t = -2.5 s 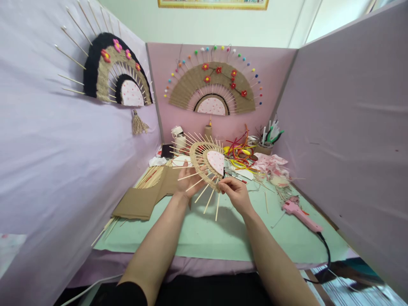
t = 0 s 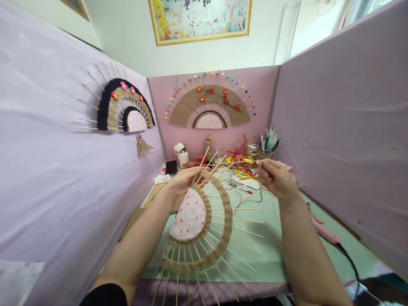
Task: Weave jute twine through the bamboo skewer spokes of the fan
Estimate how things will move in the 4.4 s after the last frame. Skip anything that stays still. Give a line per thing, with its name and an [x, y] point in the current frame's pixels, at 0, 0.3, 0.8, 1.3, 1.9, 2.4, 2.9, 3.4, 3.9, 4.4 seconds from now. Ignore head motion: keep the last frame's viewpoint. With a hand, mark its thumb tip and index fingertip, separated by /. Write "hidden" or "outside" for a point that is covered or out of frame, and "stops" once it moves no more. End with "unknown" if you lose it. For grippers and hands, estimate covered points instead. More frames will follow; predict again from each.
jute twine strand: [245, 166] [242, 160] [237, 151] [226, 142] [229, 165] [225, 183] [225, 162] [228, 163] [231, 193] [232, 193]
left hand: [202, 168]/[209, 169] [197, 164]/[209, 169] [203, 163]/[210, 169] [206, 165]/[212, 170] [202, 169]/[207, 167] [201, 170]/[207, 169] [206, 174]/[209, 171] [205, 174]/[208, 171] [205, 172]/[208, 169] [195, 162]/[209, 169]
right hand: [262, 163]/[260, 167] [256, 157]/[257, 163] [251, 146]/[250, 149] [231, 138]/[231, 140] [233, 158]/[236, 162] [216, 182]/[215, 183] [225, 160]/[225, 163] [229, 162]/[228, 163] [227, 193]/[227, 195] [227, 193]/[227, 195]

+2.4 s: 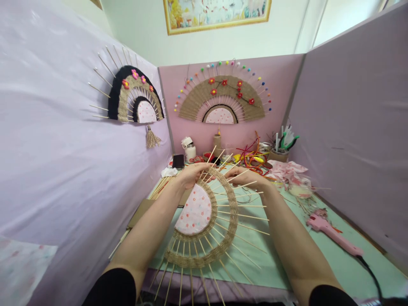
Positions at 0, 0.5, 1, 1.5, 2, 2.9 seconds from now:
jute twine strand: [235, 180] [236, 159] [239, 159] [242, 192] stops
left hand: [211, 165]/[217, 165] [215, 170]/[218, 167] [215, 170]/[217, 167] [215, 168]/[218, 165] [204, 157]/[218, 165] [219, 169]/[220, 172]
right hand: [225, 179]/[224, 180] [236, 157]/[236, 160] [241, 158]/[239, 160] [237, 191]/[237, 193] [237, 191]/[237, 194] [237, 187]/[237, 189]

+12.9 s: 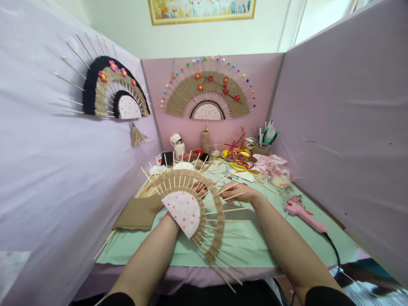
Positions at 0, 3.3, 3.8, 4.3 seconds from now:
woven bamboo skewer fan with pink dotted center: [191, 201] [187, 196] [186, 195] [184, 193]
jute twine strand: [223, 190] [222, 183] [221, 184] [227, 178]
left hand: [200, 182]/[206, 179] [193, 175]/[203, 173] unknown
right hand: [222, 195]/[219, 199] [224, 190]/[220, 190] [224, 192]/[219, 192] [231, 173]/[231, 176]

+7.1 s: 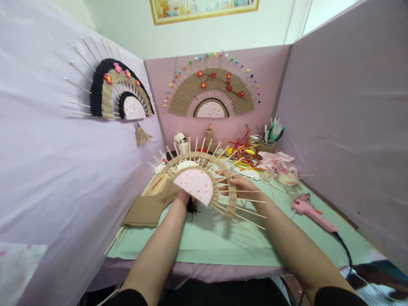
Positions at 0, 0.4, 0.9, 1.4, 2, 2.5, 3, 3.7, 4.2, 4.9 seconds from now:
woven bamboo skewer fan with pink dotted center: [200, 173] [217, 156] [203, 161] [191, 160] [191, 160] [190, 160] [188, 159] [190, 159] [191, 158] [182, 158]
jute twine strand: [231, 180] [246, 185] [232, 183] [229, 185] [226, 184] [229, 189] [230, 183] [229, 182] [232, 177] [227, 177]
left hand: [193, 173]/[197, 172] [202, 174]/[207, 181] [212, 180]/[222, 177] [204, 175]/[215, 175] [204, 179]/[213, 176] [201, 178]/[213, 175] [200, 177]/[211, 171] [202, 182]/[215, 174] [204, 182]/[216, 177] [199, 178]/[209, 170]
right hand: [229, 182]/[219, 175] [240, 169]/[233, 162] [227, 176]/[221, 169] [227, 174]/[224, 171] [223, 180]/[217, 176] [226, 184]/[223, 184] [233, 183]/[231, 186] [232, 185]/[232, 189] [235, 175]/[237, 180] [233, 178]/[232, 178]

